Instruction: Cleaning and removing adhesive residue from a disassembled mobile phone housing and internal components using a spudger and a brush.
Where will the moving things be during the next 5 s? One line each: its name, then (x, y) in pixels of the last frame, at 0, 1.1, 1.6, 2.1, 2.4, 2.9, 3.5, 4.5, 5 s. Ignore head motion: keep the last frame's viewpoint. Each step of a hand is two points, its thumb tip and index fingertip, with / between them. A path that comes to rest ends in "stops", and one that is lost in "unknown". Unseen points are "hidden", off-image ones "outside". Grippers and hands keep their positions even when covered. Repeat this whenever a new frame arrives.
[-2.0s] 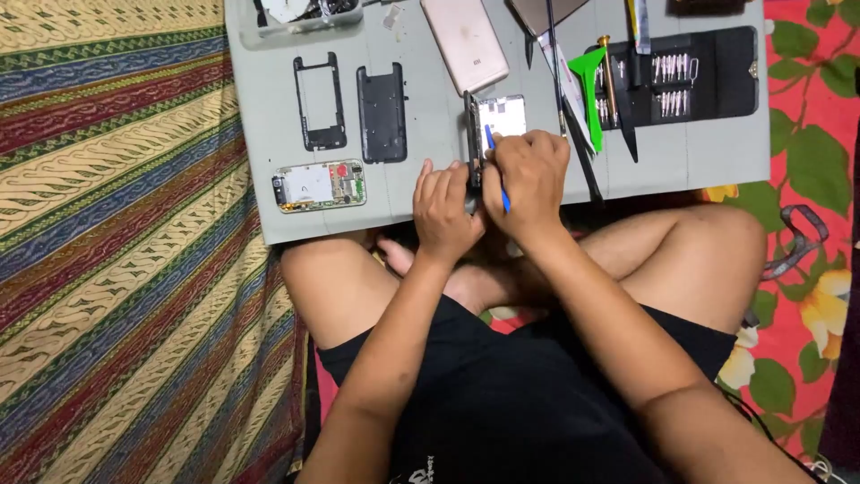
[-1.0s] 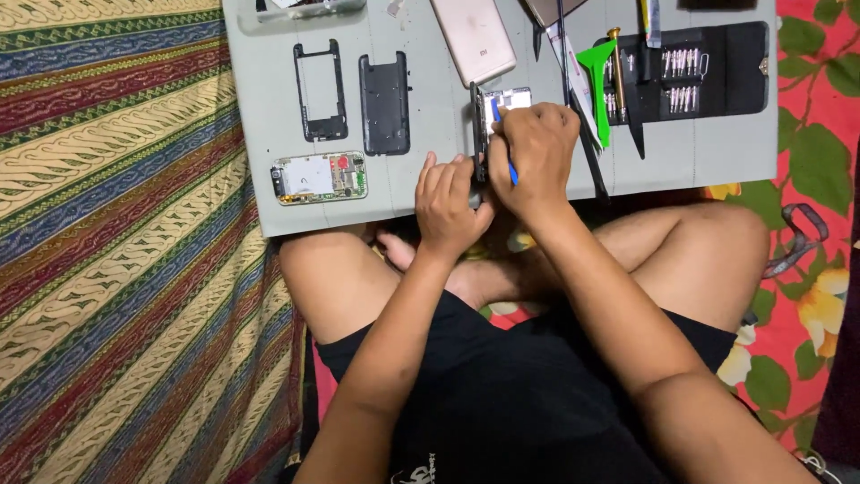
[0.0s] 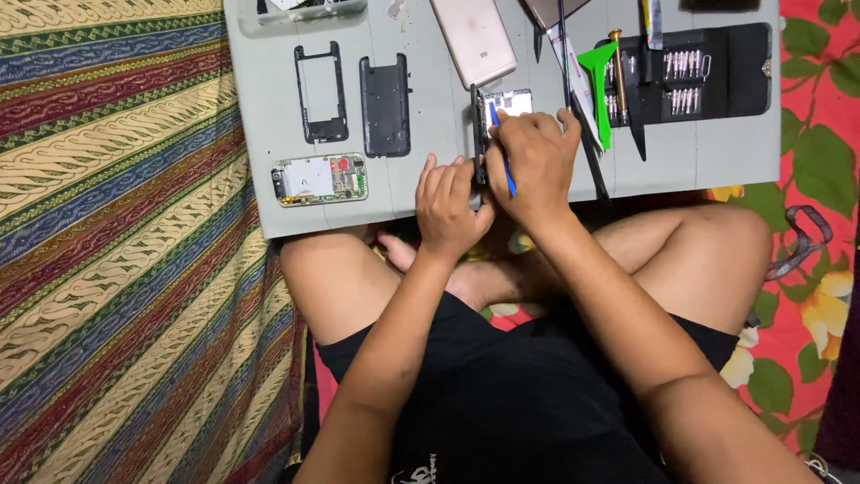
blue plastic spudger: (503, 152) (506, 148) (516, 145) (569, 140) (558, 213) (534, 211) (526, 208) (519, 194) (523, 193)
right hand: (494, 136)/(491, 134) (495, 135)/(494, 131) (503, 134)/(498, 130) (549, 126)/(549, 126) (530, 200)/(527, 204) (514, 199)/(511, 201) (508, 194)/(503, 197) (511, 176)/(506, 177) (514, 176)/(510, 178)

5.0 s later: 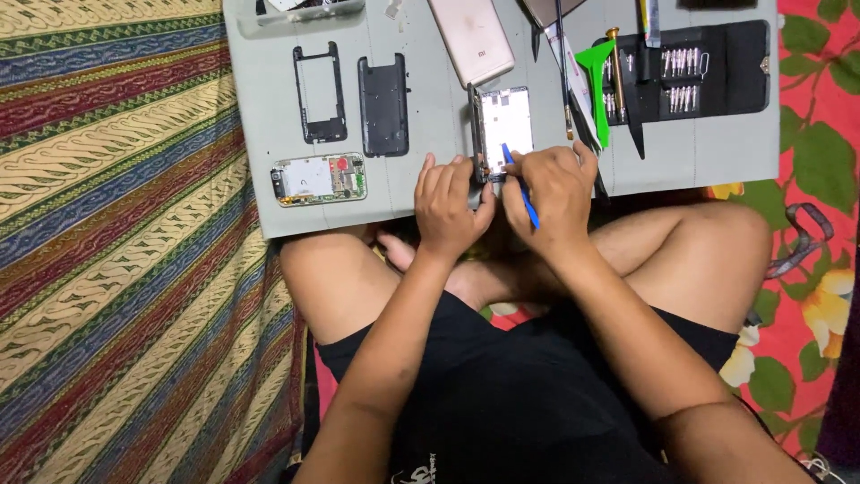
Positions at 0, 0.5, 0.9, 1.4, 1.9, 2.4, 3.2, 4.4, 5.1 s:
blue plastic spudger: (521, 187) (568, 138) (590, 151) (570, 142) (553, 131) stops
black phone housing with circuit board: (477, 133) (476, 131) (479, 129) (503, 126) (508, 128) stops
left hand: (489, 183)/(472, 163) (487, 183)/(471, 155) (495, 180)/(479, 154) (519, 173)/(520, 145) (508, 171)/(497, 111) (510, 182)/(497, 87) (511, 184)/(503, 91) (502, 183)/(494, 81) (500, 179)/(493, 81)
right hand: (514, 172)/(509, 174) (556, 134)/(553, 118) (564, 137)/(571, 127) (558, 141)/(550, 122) (551, 137)/(541, 118) (515, 168)/(527, 136) (521, 174)/(529, 116) (539, 177)/(521, 72) (539, 179)/(521, 69)

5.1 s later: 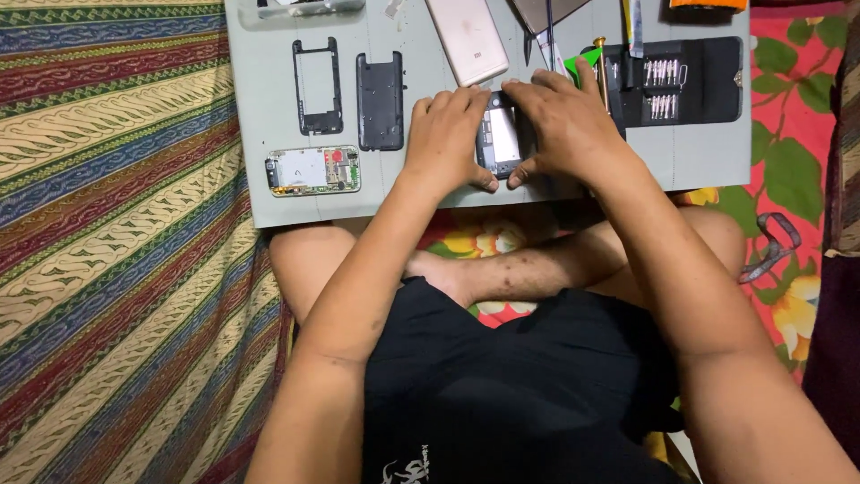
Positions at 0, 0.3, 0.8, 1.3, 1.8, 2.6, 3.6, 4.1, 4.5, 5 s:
black phone housing with circuit board: (501, 134) (503, 135) (503, 136) (500, 136) (496, 137) (493, 141) (462, 153) (453, 161) (453, 154) (458, 148)
left hand: (488, 188)/(483, 94) (489, 187)/(484, 90) (484, 180)/(482, 92) (485, 178)/(483, 90) (487, 188)/(484, 84) (496, 189)/(477, 103) (471, 205)/(458, 120) (458, 210)/(432, 132) (453, 201)/(428, 138) (460, 195)/(438, 138)
right hand: (526, 188)/(510, 83) (525, 190)/(509, 88) (504, 194)/(509, 126) (513, 193)/(510, 130) (535, 168)/(555, 163) (543, 161)/(549, 156) (541, 150)/(551, 149) (564, 135)/(570, 136) (603, 147)/(607, 146) (573, 127)/(577, 117)

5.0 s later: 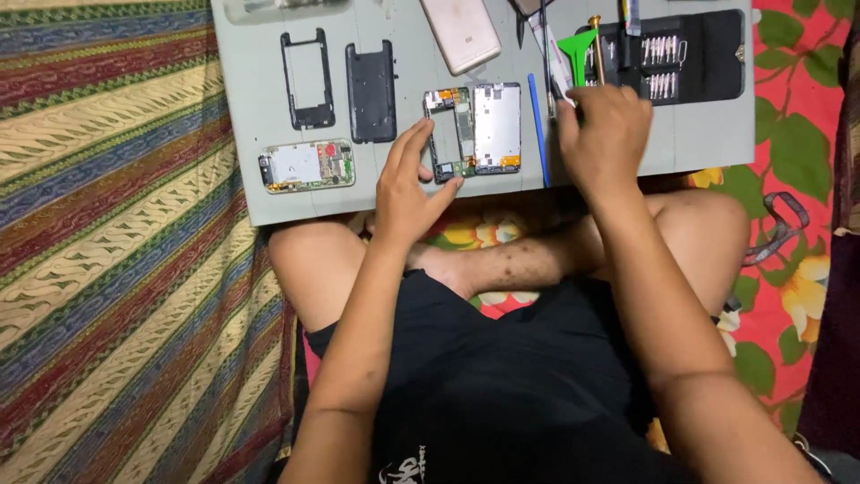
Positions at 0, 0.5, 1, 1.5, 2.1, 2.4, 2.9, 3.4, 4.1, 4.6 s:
thin dark-handled brush: (546, 40) (535, 32) (536, 104) (537, 105) (538, 93) (531, 96) (545, 93) stops
left hand: (455, 181)/(430, 124) (464, 175)/(430, 125) (459, 179)/(432, 121) (460, 181)/(435, 126) (466, 182)/(436, 126) (467, 184)/(438, 130) (470, 181)/(445, 124) stops
right hand: (565, 105)/(569, 95) (542, 50)/(553, 49) (509, 113)/(522, 109) (501, 118)/(508, 116) (498, 104)/(506, 103) (500, 105)/(499, 99) (511, 104)/(507, 99) (516, 107)/(508, 112) stops

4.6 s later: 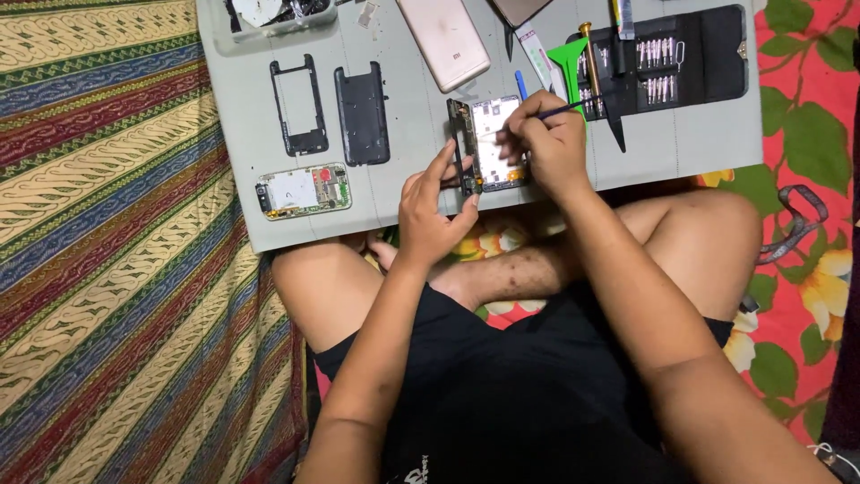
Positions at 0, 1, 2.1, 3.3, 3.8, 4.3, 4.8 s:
right hand: (520, 125)/(513, 132) (514, 114)/(509, 104) (514, 122)/(508, 112) (516, 117)/(509, 112) (518, 117)/(513, 116) (520, 121)/(512, 122) (519, 128)/(511, 130)

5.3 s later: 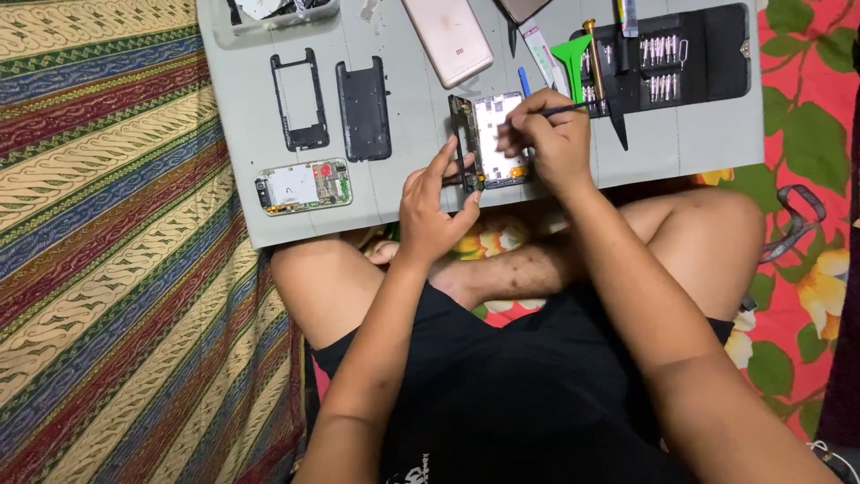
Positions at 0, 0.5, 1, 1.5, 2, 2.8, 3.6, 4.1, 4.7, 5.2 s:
thin dark-handled brush: (552, 112) (550, 108) (544, 90) (552, 109) (579, 129) (545, 141) (591, 113) (554, 138) (548, 136) (550, 131)
left hand: (477, 196)/(453, 138) (476, 195)/(452, 138) (472, 195)/(450, 137) (473, 195)/(449, 136) (466, 180)/(430, 128) (499, 175)/(501, 161) (475, 166)/(449, 137) (449, 150)/(443, 135) (460, 162)/(456, 156) (456, 159)/(457, 158)
right hand: (521, 118)/(512, 122) (519, 118)/(510, 122) (515, 101)/(507, 101) (525, 99)/(518, 98) (538, 128)/(535, 124) (523, 147)/(518, 147) (562, 108)/(561, 119) (512, 135)/(506, 129) (515, 136)/(509, 141) (512, 137)/(506, 141)

